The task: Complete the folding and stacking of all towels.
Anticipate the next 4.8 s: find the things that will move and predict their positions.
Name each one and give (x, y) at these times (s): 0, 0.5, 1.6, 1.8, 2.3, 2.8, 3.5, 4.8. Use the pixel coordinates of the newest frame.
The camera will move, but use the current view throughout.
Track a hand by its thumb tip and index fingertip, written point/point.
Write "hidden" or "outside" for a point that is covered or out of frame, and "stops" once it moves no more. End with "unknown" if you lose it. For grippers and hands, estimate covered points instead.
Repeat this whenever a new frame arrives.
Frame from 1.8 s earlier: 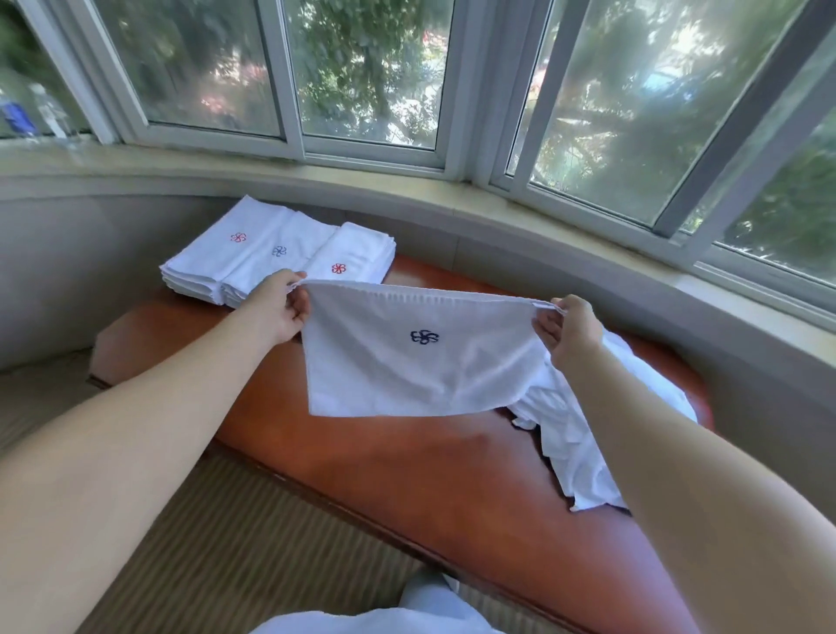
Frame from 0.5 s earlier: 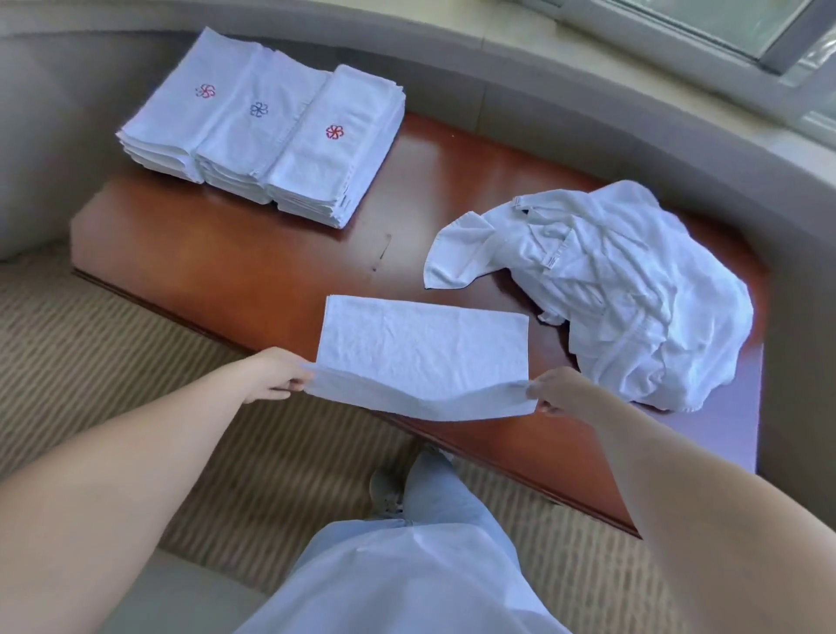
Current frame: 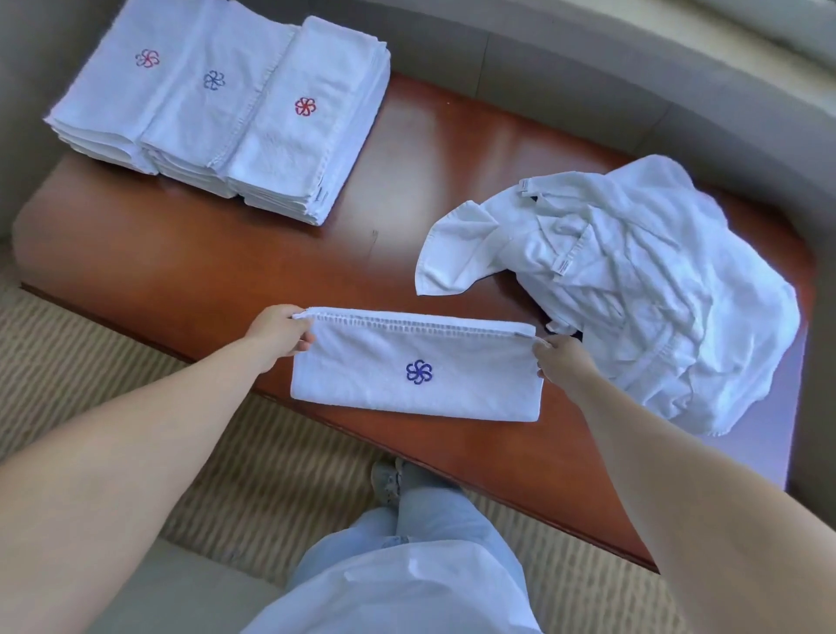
white towel with blue flower: (417, 367) (418, 354) (420, 352) (420, 352) (420, 352) (468, 366) (357, 297) outside
left hand: (306, 321)/(312, 321) (314, 307)/(317, 306) (363, 362)/(357, 329) (367, 359)/(359, 326) (480, 352)/(482, 324) (519, 322)/(517, 326) (362, 218)/(368, 215) outside
right hand: (541, 346)/(535, 359) (534, 331)/(528, 344) (481, 370)/(490, 341) (482, 373)/(489, 340) (534, 411)/(545, 404) (526, 397)/(529, 399) (448, 257)/(440, 246) outside

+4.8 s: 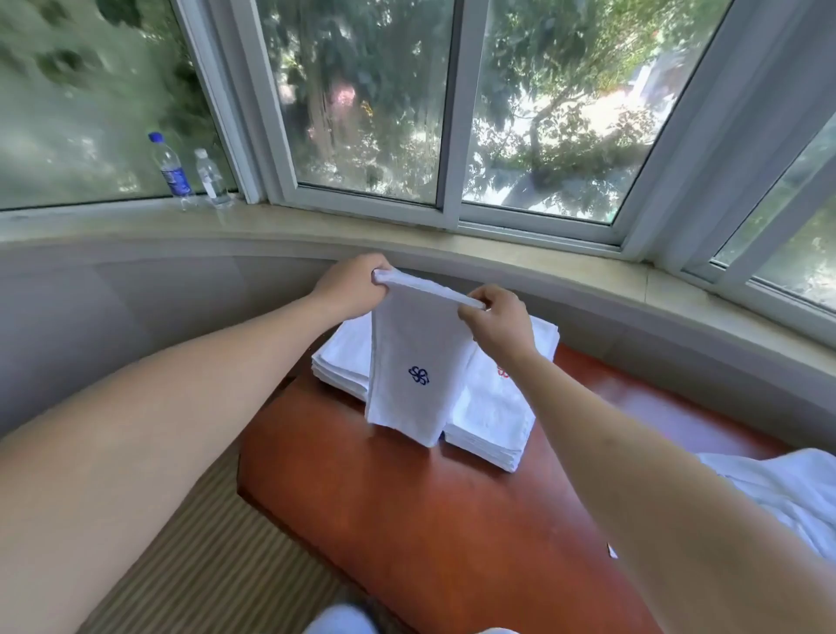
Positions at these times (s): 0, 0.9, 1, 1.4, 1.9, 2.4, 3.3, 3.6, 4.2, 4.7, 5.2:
white towel with blue flower: (418, 369) (437, 318) (440, 318) (440, 337) (439, 335) (439, 336) (493, 372) stops
left hand: (382, 285)/(390, 285) (438, 252)/(444, 250) (441, 255)/(446, 253) (435, 299)/(435, 280) (412, 339)/(420, 326) (386, 377)/(400, 367) (478, 491)/(496, 463) (632, 615)/(655, 572) outside outside outside
right hand: (467, 314)/(467, 315) (488, 277)/(486, 273) (489, 277)/(488, 273) (469, 311)/(483, 300) (459, 360)/(473, 361) (443, 404)/(457, 394) (522, 520)/(538, 489) outside outside outside outside

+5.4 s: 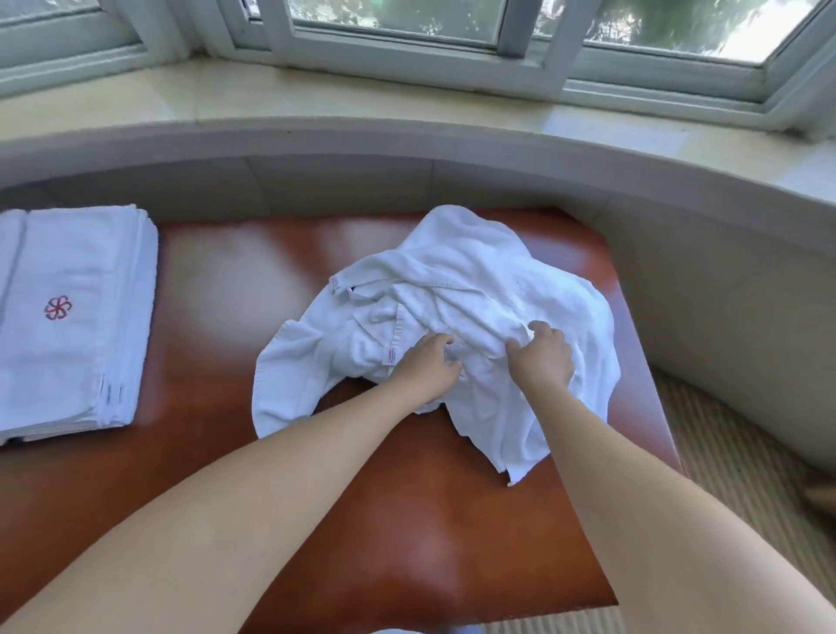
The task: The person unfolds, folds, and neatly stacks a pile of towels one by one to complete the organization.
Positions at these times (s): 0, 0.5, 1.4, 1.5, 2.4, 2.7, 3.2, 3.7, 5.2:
white towel with red flower: (477, 333) (501, 355) (370, 539) (353, 543) (331, 501) (340, 515) (311, 549) (384, 578) (303, 489)
left hand: (457, 361)/(450, 336) (443, 377)/(439, 395) outside outside (214, 572)/(210, 543) (319, 538)/(314, 523) (318, 534)/(315, 521) (395, 377)/(398, 384) (258, 585)/(244, 573)
right hand: (518, 341)/(530, 329) (452, 448)/(455, 446) (425, 494)/(417, 474) (393, 498)/(384, 477) (418, 456)/(424, 425) (398, 493)/(416, 498) (357, 599)/(357, 556) (447, 475)/(440, 471) (375, 450)/(373, 436)

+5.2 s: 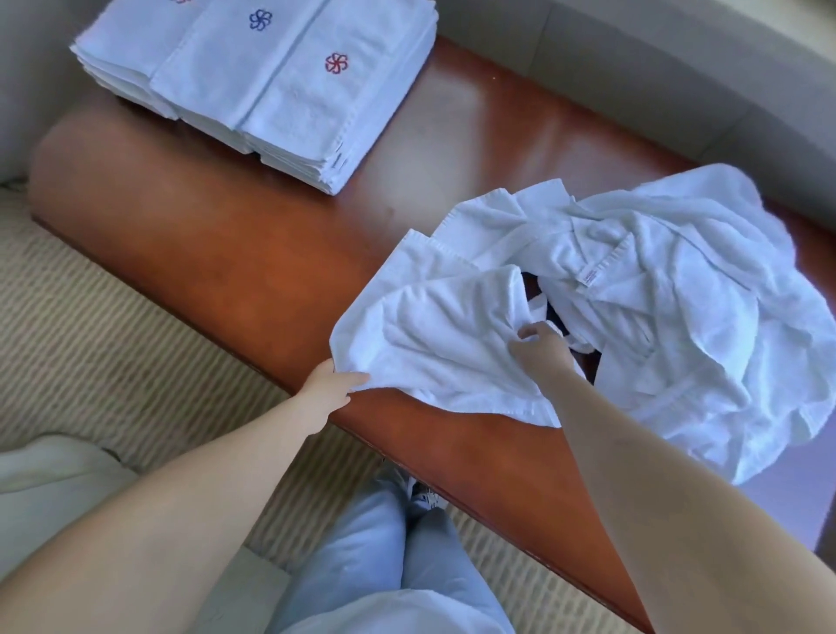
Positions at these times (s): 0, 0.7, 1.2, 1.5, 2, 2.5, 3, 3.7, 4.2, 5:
white towel with red flower: (441, 333) (478, 311) (524, 265) (512, 305) (525, 295) (489, 319) (453, 436) (399, 315) (401, 311) (409, 314)
left hand: (372, 376)/(361, 362) (291, 154)/(285, 168) (251, 123)/(247, 143) (234, 148)/(257, 167) (311, 191)/(324, 159) (251, 181)/(259, 190) (228, 278)/(219, 272) (279, 374)/(257, 345) (279, 367)/(276, 366) (292, 387)/(284, 390)
right hand: (517, 346)/(519, 335) (681, 247)/(673, 246) outside outside outside (828, 294)/(818, 285) (770, 348)/(770, 339) (499, 422)/(509, 409) (485, 409)/(493, 408) (518, 413)/(518, 406)

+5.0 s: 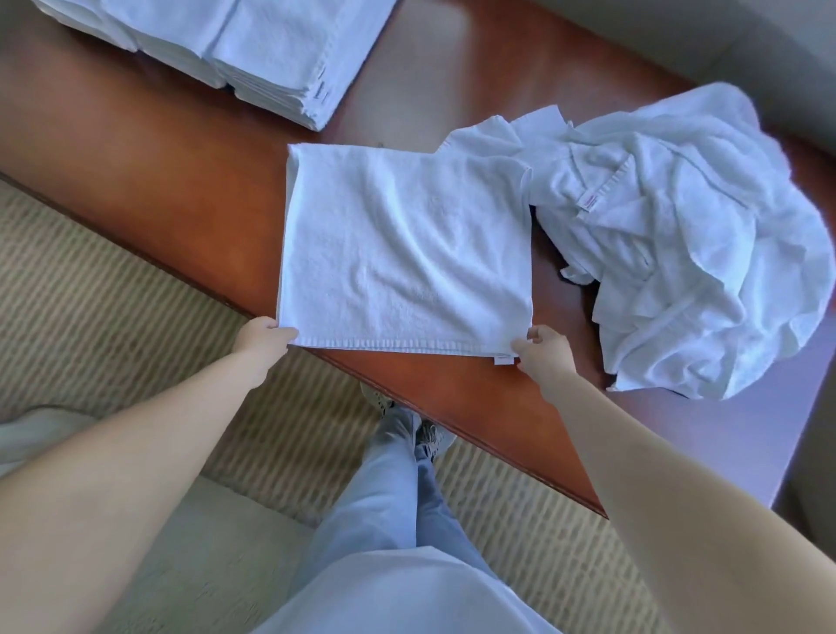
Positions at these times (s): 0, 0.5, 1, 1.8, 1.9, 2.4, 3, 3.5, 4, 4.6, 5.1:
white towel with red flower: (408, 252) (409, 255) (416, 227) (441, 171) (437, 207) (427, 336) (396, 218) (417, 350) (414, 312) (415, 299) (428, 283)
left hand: (292, 334)/(284, 337) (285, 319)/(282, 323) (231, 226)/(238, 209) (81, 33)/(92, 50) (134, 114)/(139, 117) (184, 195)/(180, 198) (199, 266)/(213, 267) (265, 380)/(258, 389) (278, 267)/(269, 283) (282, 241)/(293, 246) (297, 256)/(306, 253)
right hand: (521, 345)/(520, 339) (528, 349)/(522, 351) (600, 229)/(594, 222) outside/(793, 84) (776, 128)/(752, 156) (682, 202)/(686, 224) (620, 271)/(615, 275) (564, 402)/(562, 404) (552, 277)/(546, 285) (505, 268)/(511, 242) (373, 269)/(352, 257)

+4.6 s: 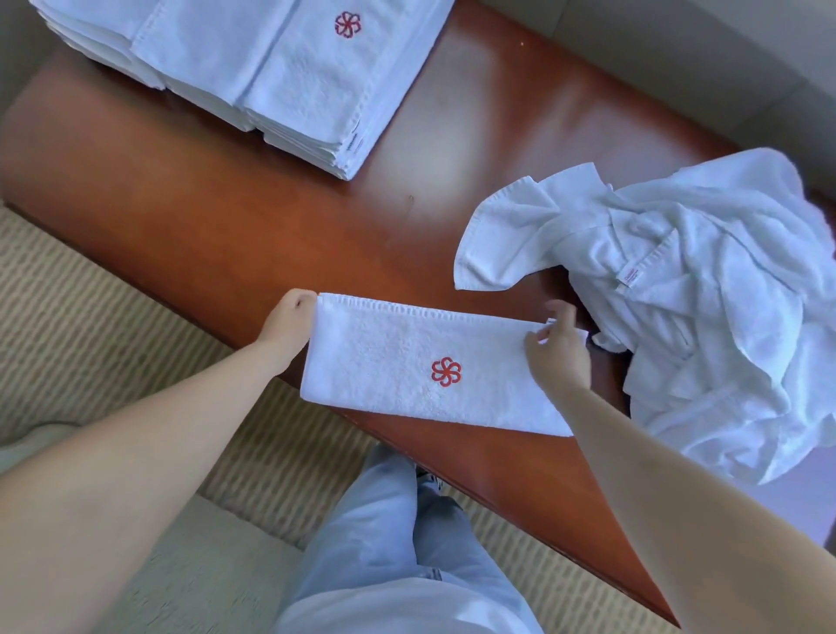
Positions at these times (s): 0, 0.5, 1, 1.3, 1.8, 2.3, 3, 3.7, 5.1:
white towel with red flower: (443, 366) (456, 349) (440, 346) (440, 345) (438, 345) (449, 351) (452, 378) (467, 377) (39, 165)
left hand: (308, 301)/(318, 304) (322, 314)/(332, 311) (323, 309)/(332, 317) (308, 299)/(323, 304) (308, 302)/(312, 298) (315, 321)/(321, 313) (479, 354)/(487, 351) (559, 341)/(562, 336) outside
right hand: (537, 337)/(545, 309) (400, 331)/(378, 315) (367, 319)/(351, 305) (368, 313)/(352, 305) (369, 314)/(352, 305) (381, 332)/(369, 313) (565, 431)/(563, 410) (563, 421)/(561, 418) (63, 2)/outside

